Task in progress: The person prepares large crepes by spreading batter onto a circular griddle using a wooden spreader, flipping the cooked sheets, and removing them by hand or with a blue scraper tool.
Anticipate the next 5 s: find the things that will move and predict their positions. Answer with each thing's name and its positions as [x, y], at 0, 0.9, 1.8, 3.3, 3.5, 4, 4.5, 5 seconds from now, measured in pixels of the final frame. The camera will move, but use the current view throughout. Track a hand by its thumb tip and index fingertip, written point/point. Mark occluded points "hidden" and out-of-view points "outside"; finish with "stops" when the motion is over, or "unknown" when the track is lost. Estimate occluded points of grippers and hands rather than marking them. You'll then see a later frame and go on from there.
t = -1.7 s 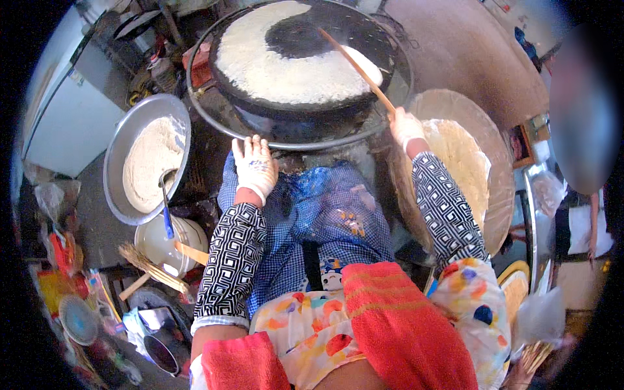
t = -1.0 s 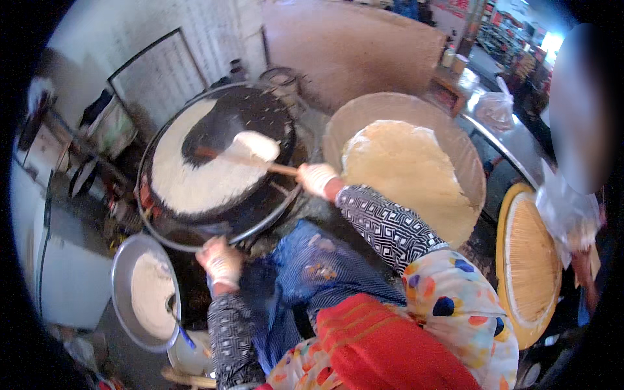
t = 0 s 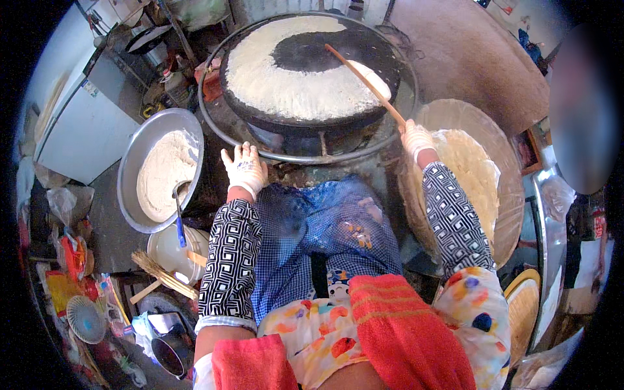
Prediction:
narrow wooden spreader stick: [368, 84] [370, 87] [362, 89] [342, 96] [359, 88] [366, 85] [345, 97] [359, 90]
round black griddle with metal ring: [310, 72] [302, 89] [308, 72] [304, 86] [301, 94] [304, 95] [303, 89] [306, 83]
left hand: [259, 166]/[249, 149] [296, 174]/[290, 155] [257, 172]/[246, 155] [283, 175]/[275, 157] [304, 182]/[296, 161] [287, 175]/[279, 157] [262, 173]/[251, 156] [337, 182]/[329, 159]

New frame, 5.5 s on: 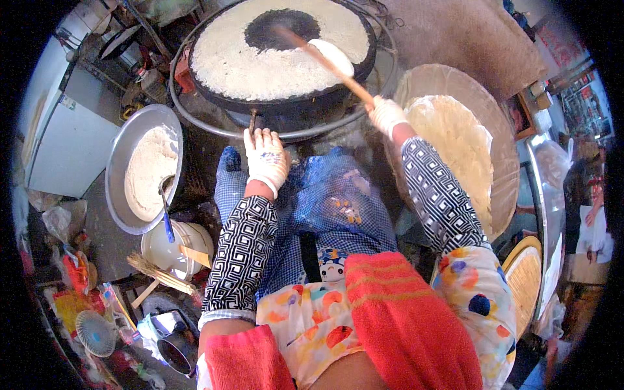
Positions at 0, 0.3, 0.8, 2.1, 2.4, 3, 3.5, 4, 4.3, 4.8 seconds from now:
narrow wooden spreader stick: [328, 64] [320, 66] [349, 122] [324, 64] [324, 59] [331, 52] [325, 59] [320, 62] [337, 59] [335, 51]
round black griddle with metal ring: [283, 51] [282, 55] [286, 53] [276, 59] [274, 60] [280, 57] [275, 64] stops
left hand: [283, 151]/[271, 131] [262, 146]/[250, 133] [264, 149]/[254, 130] [222, 143]/[213, 129] [286, 154]/[273, 133] [248, 145]/[236, 129] [271, 140]/[259, 127] [264, 155]/[249, 133] [241, 145]/[229, 131] [218, 131]/[210, 123]
right hand: [367, 105]/[375, 105] [360, 106]/[368, 107] [406, 174]/[411, 167] [376, 101]/[384, 100] [373, 96]/[382, 95] [377, 88]/[386, 88] [370, 94]/[379, 93] [361, 92]/[372, 90] [369, 88]/[381, 87] [377, 91]/[386, 90]

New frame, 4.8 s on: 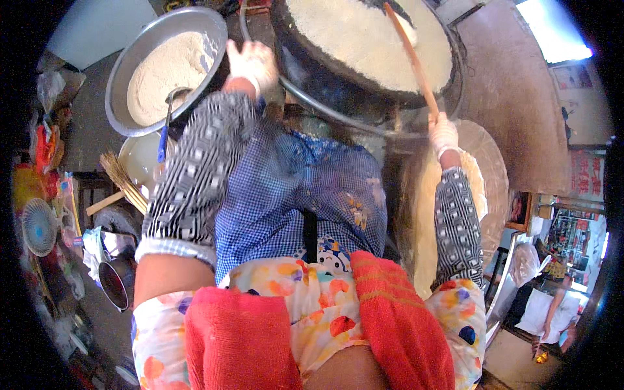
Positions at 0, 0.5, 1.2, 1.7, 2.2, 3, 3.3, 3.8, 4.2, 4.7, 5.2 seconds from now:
narrow wooden spreader stick: [414, 60] [422, 65] [435, 68] [432, 68] [439, 83] [434, 91] [429, 95] [419, 103] [415, 117] [417, 112] [425, 167]
round black griddle with metal ring: [367, 41] [372, 40] [393, 37] [389, 46] [385, 45] [395, 55] [395, 67] [399, 70] [387, 67] [386, 74] [385, 87]
left hand: [268, 65]/[263, 53] [303, 114]/[303, 89] [302, 63]/[299, 46] [345, 142]/[343, 114] [285, 105]/[283, 84] [338, 154]/[340, 128] [323, 142]/[324, 121] [328, 146]/[341, 119] [310, 144]/[308, 135] [270, 93]/[267, 93] [279, 114]/[277, 114]
right hand: [429, 117]/[436, 121] [438, 117]/[444, 120] [450, 131]/[455, 135] [446, 123]/[453, 126] [446, 131]/[444, 134] [446, 139]/[448, 143] [446, 149]/[449, 150] [436, 160]/[437, 162] [440, 177]/[444, 174] [427, 172]/[430, 169] [417, 213]/[414, 200]

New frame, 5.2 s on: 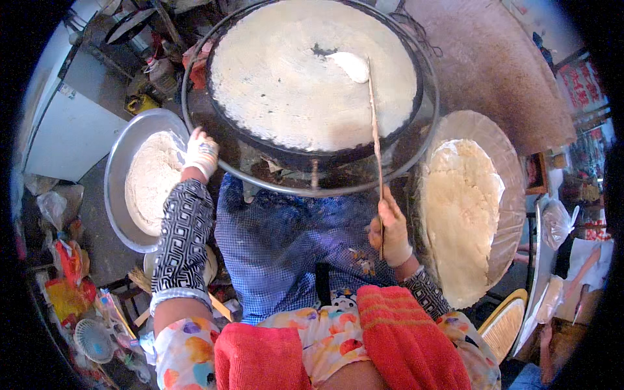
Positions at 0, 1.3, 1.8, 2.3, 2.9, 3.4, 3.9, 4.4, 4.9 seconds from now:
narrow wooden spreader stick: [376, 141] [346, 114] [350, 135] [312, 115] [322, 137] [262, 133] [351, 112] [373, 99] [295, 137]
round black griddle with metal ring: [314, 78] [323, 73] [323, 73] [323, 73] [323, 73] [323, 73] [314, 76] [307, 76] [298, 86]
metal ladle with blue handle: hidden [142, 229] [277, 67] [286, 94] [158, 185] [166, 232] stops
left hand: [210, 152]/[210, 152] [172, 262]/[155, 252] [290, 109]/[277, 89] [314, 121]/[316, 129] [157, 220]/[165, 217] [167, 217]/[159, 209] [234, 178]/[233, 178] [291, 237]/[285, 212] [247, 205]/[247, 178]
right hand: [386, 203]/[382, 188] [354, 155]/[353, 142] [355, 195]/[351, 176] [345, 201]/[345, 177] [380, 196]/[376, 169] [287, 187]/[282, 163] [366, 181]/[366, 162] [380, 166]/[377, 150] [339, 188]/[319, 178]

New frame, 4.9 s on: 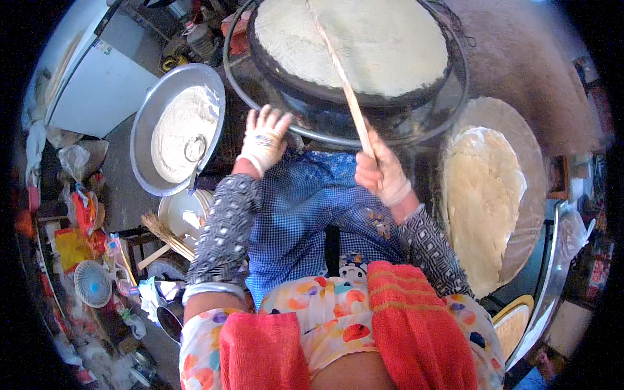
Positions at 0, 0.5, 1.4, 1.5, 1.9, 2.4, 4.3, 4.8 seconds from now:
narrow wooden spreader stick: [344, 80] [403, 55] [354, 86] [309, 101] [408, 58] [449, 39] [221, 185] [221, 185]
round black griddle with metal ring: [351, 44] [355, 43] [356, 40] [352, 40] [356, 39] [358, 50] [382, 42] [382, 42]
left hand: [284, 142]/[289, 116] [340, 152]/[345, 137] [361, 161]/[361, 140] [341, 151]/[342, 136] [364, 153]/[358, 140] [252, 108]/[253, 107] [280, 236]/[263, 214] [265, 235]/[250, 215]
right hand: [376, 133]/[359, 122] [413, 107]/[411, 95] [377, 148]/[378, 126] [352, 165]/[347, 144] [438, 115]/[435, 94] [459, 76]/[462, 68] [326, 262]/[325, 251] [310, 272]/[307, 264]

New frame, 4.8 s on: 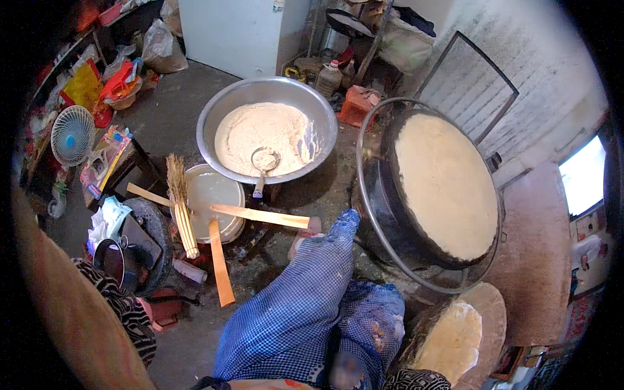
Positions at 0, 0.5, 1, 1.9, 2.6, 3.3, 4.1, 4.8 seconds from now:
narrow wooden spreader stick: [260, 215] [260, 215] [260, 215] [239, 237] hidden hidden [322, 247] hidden
wide orange wooden paddle: [220, 263] [220, 263] [220, 263] [220, 263] [338, 289] [431, 292] [414, 211] [454, 280]
left hand: [276, 287]/[275, 261] [264, 284]/[266, 258] [254, 286]/[259, 260] [197, 274]/[205, 248] [320, 278]/[330, 264] [433, 305]/[455, 291] [376, 185]/[387, 160] [447, 292]/[470, 263]
right hand: [314, 342]/[310, 333] [304, 359]/[297, 349] [260, 346]/[251, 341] [258, 265]/[261, 253] [342, 290]/[358, 288] [396, 368]/[403, 360] [405, 281]/[409, 266] [397, 361]/[408, 348]

